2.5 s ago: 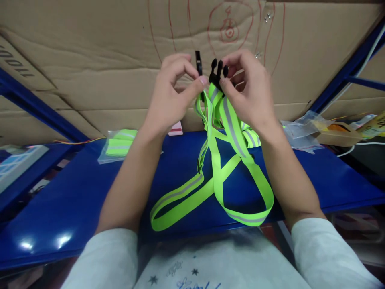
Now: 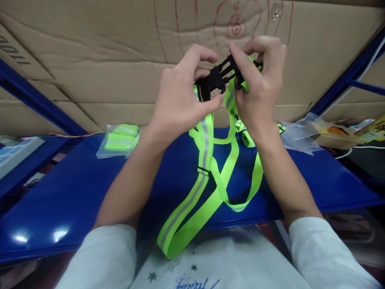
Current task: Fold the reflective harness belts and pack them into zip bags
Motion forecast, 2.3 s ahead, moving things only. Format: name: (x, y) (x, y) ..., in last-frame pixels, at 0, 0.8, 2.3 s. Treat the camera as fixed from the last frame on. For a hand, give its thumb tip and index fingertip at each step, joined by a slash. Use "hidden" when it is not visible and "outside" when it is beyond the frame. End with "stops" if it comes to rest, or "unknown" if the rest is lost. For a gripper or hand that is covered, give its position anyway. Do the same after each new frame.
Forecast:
left hand: (230, 99)/(224, 65) (225, 100)/(223, 67) (213, 110)/(212, 85)
right hand: (247, 68)/(231, 42) (227, 90)/(207, 57) (228, 107)/(229, 96)

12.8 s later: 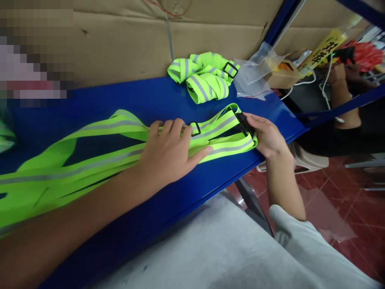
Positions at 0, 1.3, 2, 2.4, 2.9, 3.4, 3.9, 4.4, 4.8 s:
neon green reflective harness with black buckle: (135, 151) (137, 153) (126, 146) (115, 139) (126, 146) (151, 174) (164, 190) (146, 161) (142, 155)
left hand: (207, 147)/(194, 128) (210, 147)/(210, 117) (187, 131)/(191, 119) (175, 121)/(180, 113) (193, 137)/(189, 122) (185, 147)/(177, 128) (189, 154)/(200, 130) (209, 167)/(208, 156) (192, 156)/(198, 153)
right hand: (245, 118)/(240, 116) (254, 111)/(248, 123) (254, 112)/(249, 122) (246, 116)/(242, 121) (245, 115)/(245, 122) (246, 111)/(244, 113) (238, 119)/(244, 108) (235, 121)/(242, 108) (230, 124)/(239, 108)

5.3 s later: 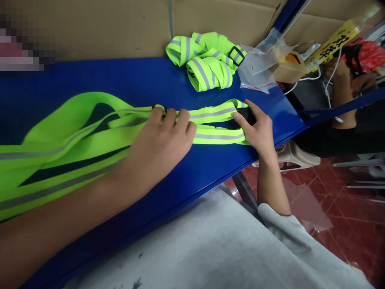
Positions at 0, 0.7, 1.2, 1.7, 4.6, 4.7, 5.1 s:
neon green reflective harness with black buckle: (126, 130) (132, 123) (95, 113) (119, 112) (152, 135) (156, 136) (148, 133)
left hand: (187, 138)/(199, 133) (187, 133)/(197, 117) (172, 129)/(182, 111) (170, 133)/(182, 112) unknown
right hand: (232, 115)/(240, 100) (231, 118)/(245, 98) (228, 124)/(239, 100) (246, 105)/(243, 102) (237, 117)/(246, 104) stops

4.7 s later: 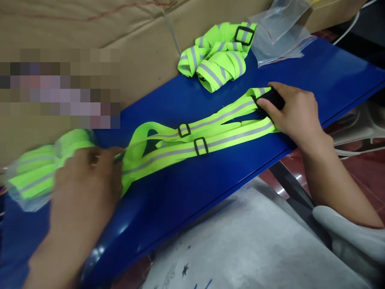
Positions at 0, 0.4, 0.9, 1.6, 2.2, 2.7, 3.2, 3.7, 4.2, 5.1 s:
neon green reflective harness with black buckle: (183, 144) (177, 144) (179, 149) (187, 139) (191, 140) (181, 148) (174, 147) (175, 148) (174, 150) (169, 159)
left hand: (120, 173)/(125, 155) (201, 168)/(201, 154) (196, 175)/(208, 154) (177, 131)/(185, 121) (188, 141)/(199, 134) (249, 133)/(245, 108) (233, 126)/(246, 104) (234, 126)/(234, 105) (232, 129)/(230, 108) (218, 150)/(215, 126)
right hand: (259, 102)/(269, 83) (259, 102)/(265, 85) (259, 103)/(265, 84) (259, 101)/(265, 84) (261, 99)/(266, 84) (269, 90)/(268, 83) (268, 83)/(267, 96) (262, 92)/(270, 80) (251, 104)/(238, 93) (238, 101)/(244, 92)

